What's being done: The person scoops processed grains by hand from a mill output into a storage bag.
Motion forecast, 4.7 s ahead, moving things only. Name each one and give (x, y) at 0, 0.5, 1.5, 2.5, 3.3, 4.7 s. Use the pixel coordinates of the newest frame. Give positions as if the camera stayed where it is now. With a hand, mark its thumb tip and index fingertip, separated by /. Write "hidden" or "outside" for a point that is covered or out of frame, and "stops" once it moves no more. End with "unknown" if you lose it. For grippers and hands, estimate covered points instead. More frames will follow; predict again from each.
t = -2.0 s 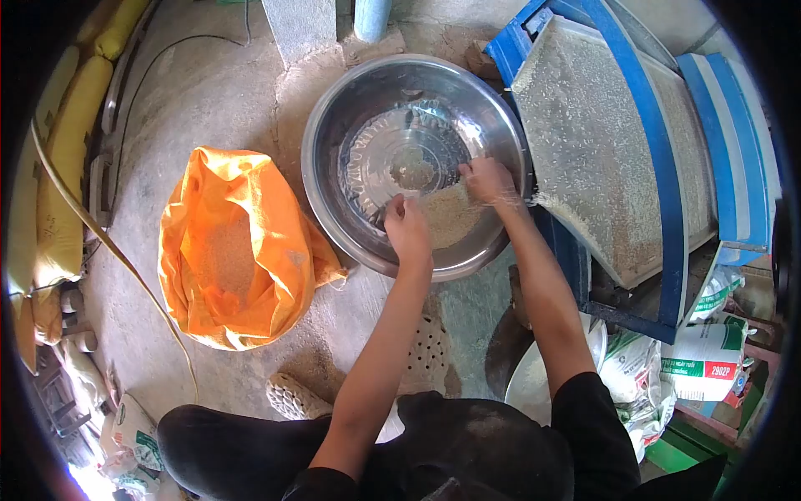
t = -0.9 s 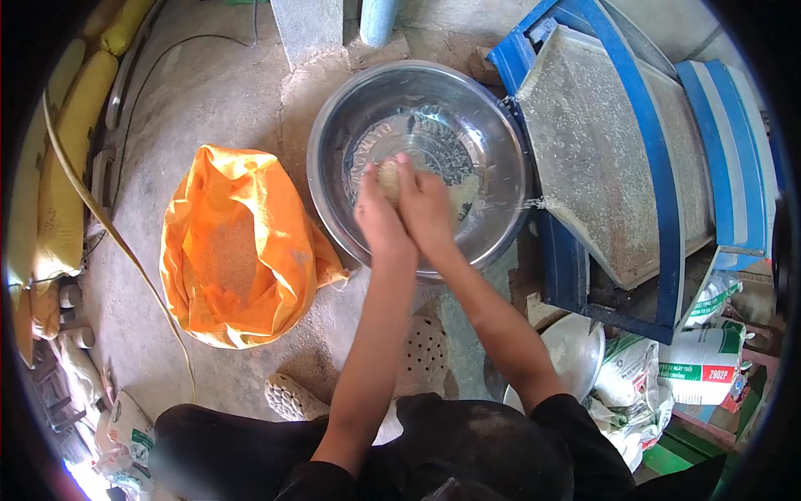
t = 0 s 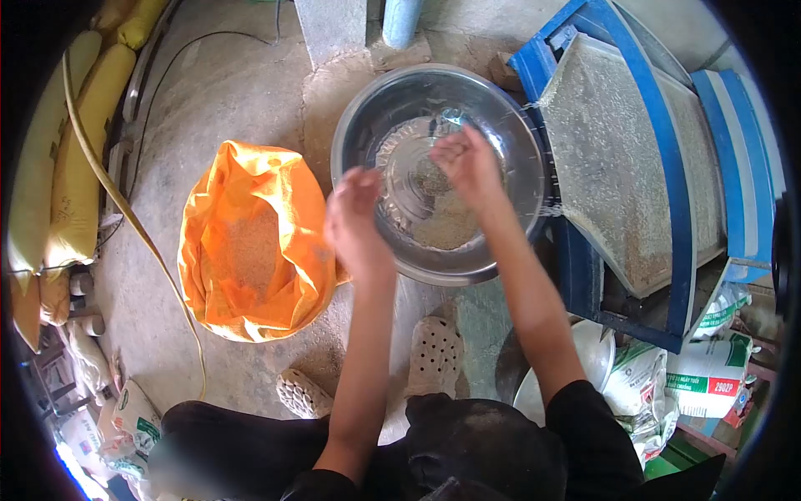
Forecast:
large stainless steel basin: (438, 173) (438, 173) (438, 173) (441, 174) (436, 139) (444, 169)
left hand: (343, 188)/(358, 171) (427, 211)/(432, 209) (256, 244)/(269, 222) (370, 218)/(357, 198) (369, 210)/(357, 195) (358, 216)/(343, 185)
right hand: (469, 125)/(449, 139) (480, 188)/(464, 196) (236, 230)/(230, 216) (500, 244)/(507, 240) (486, 224)/(490, 219) (496, 266)/(503, 261)

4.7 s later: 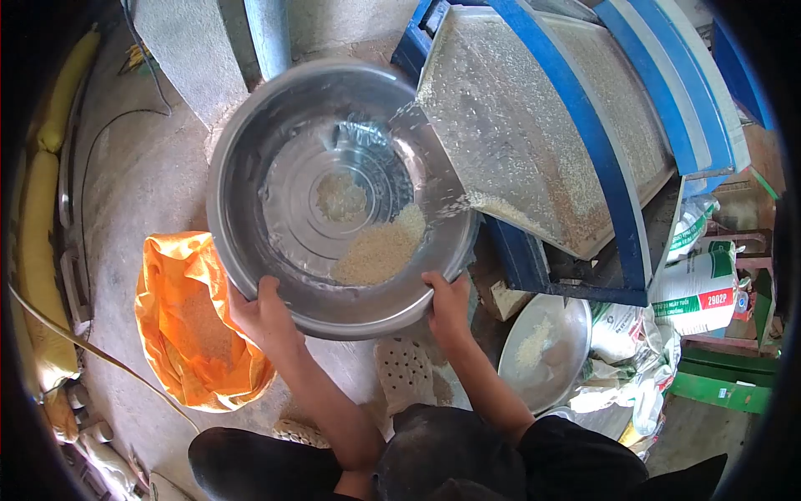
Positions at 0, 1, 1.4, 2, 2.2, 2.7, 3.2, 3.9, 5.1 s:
large stainless steel basin: (343, 198) (353, 207) (351, 203) (349, 200) (350, 200) (349, 200) (350, 201) (352, 207) (356, 210)
left hand: (269, 278)/(248, 253) (286, 274)/(272, 252) (286, 270)/(267, 249) (287, 270)/(264, 251) (287, 270)/(264, 251) (287, 269)/(262, 250) (287, 268)/(263, 248) (292, 265)/(270, 248) (296, 266)/(272, 252)
right hand: (426, 274)/(433, 265) (430, 272)/(438, 262) (427, 259)/(436, 248) (427, 254)/(434, 244) (427, 253)/(434, 245) (526, 238)/(512, 216) (534, 245)/(518, 214) (530, 352)/(541, 356) (581, 305)/(573, 305)

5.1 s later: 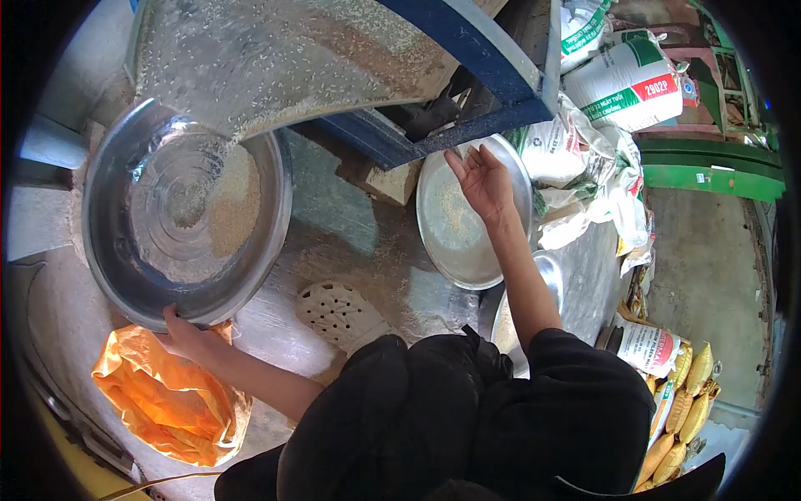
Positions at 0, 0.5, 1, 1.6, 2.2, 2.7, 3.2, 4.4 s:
large stainless steel basin: (188, 210) (187, 209) (186, 209) (186, 210) (184, 207) (175, 209) (168, 217) (172, 220)
right hand: (485, 145)/(473, 150) (482, 142)/(472, 148) (464, 144)/(454, 144) (463, 146)/(456, 146) (472, 157)/(461, 158) (433, 239)/(435, 232) (228, 209)/(225, 187) (221, 262)/(237, 236)

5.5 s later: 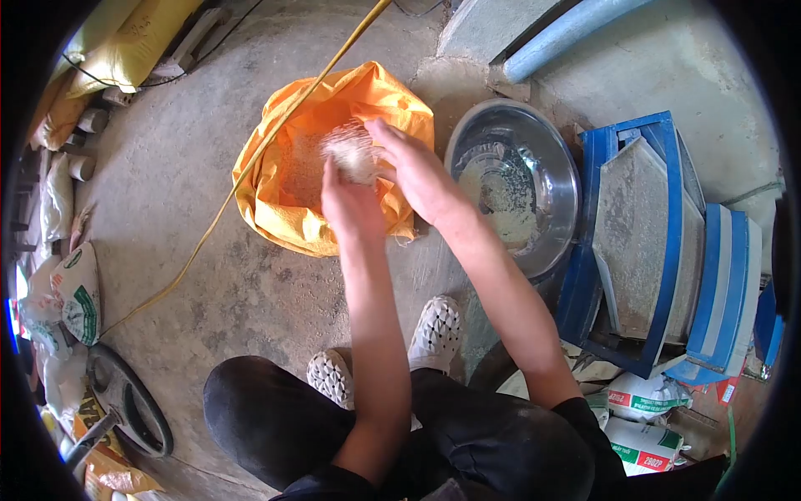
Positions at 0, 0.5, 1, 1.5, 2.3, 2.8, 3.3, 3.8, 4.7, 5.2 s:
left hand: (325, 162)/(340, 142) (404, 145)/(405, 127) (471, 190)/(464, 192) (492, 209)/(504, 208) (317, 163)/(315, 163) (344, 156)/(336, 151) (359, 153)/(354, 147) (380, 146)/(367, 137) (466, 207)/(449, 206) (461, 215)/(456, 195)
right hand: (381, 120)/(367, 126) (532, 181)/(511, 177) (529, 217)/(519, 217) (520, 213)/(512, 210) (421, 211)/(431, 181) (471, 252)/(489, 235) (463, 258)/(477, 247) (519, 302)/(533, 298) (431, 493)/outside (540, 404)/(564, 402)

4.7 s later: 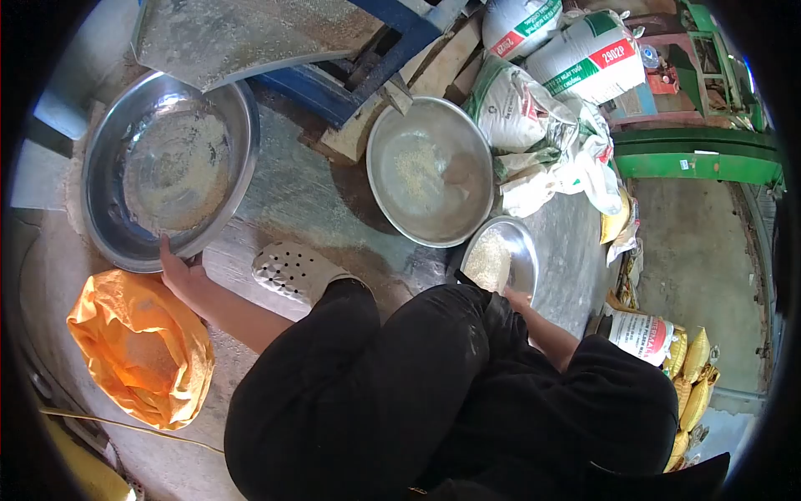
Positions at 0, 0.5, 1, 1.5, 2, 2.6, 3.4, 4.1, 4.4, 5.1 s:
large stainless steel basin: (171, 170) (154, 163) (100, 225) (85, 356) (98, 452) hidden (36, 307) (150, 173) (145, 180) (156, 172)
left hand: (164, 233)/(170, 238) (171, 239)/(156, 238) (138, 307)/(127, 301) (154, 454)/(152, 460) outside (149, 494)/outside (99, 386)/(82, 390) (146, 245)/(127, 239) (131, 249)/(113, 243) (143, 249)/(130, 246)
right hand: (504, 289)/(526, 294) (408, 192)/(421, 158) (216, 66)/(179, 77) (201, 48)/(161, 63) (205, 56)/(177, 59) (203, 73)/(178, 71) (220, 66)/(194, 62) (212, 123)/(223, 115) (240, 236)/(217, 214) (279, 310)/(258, 308)

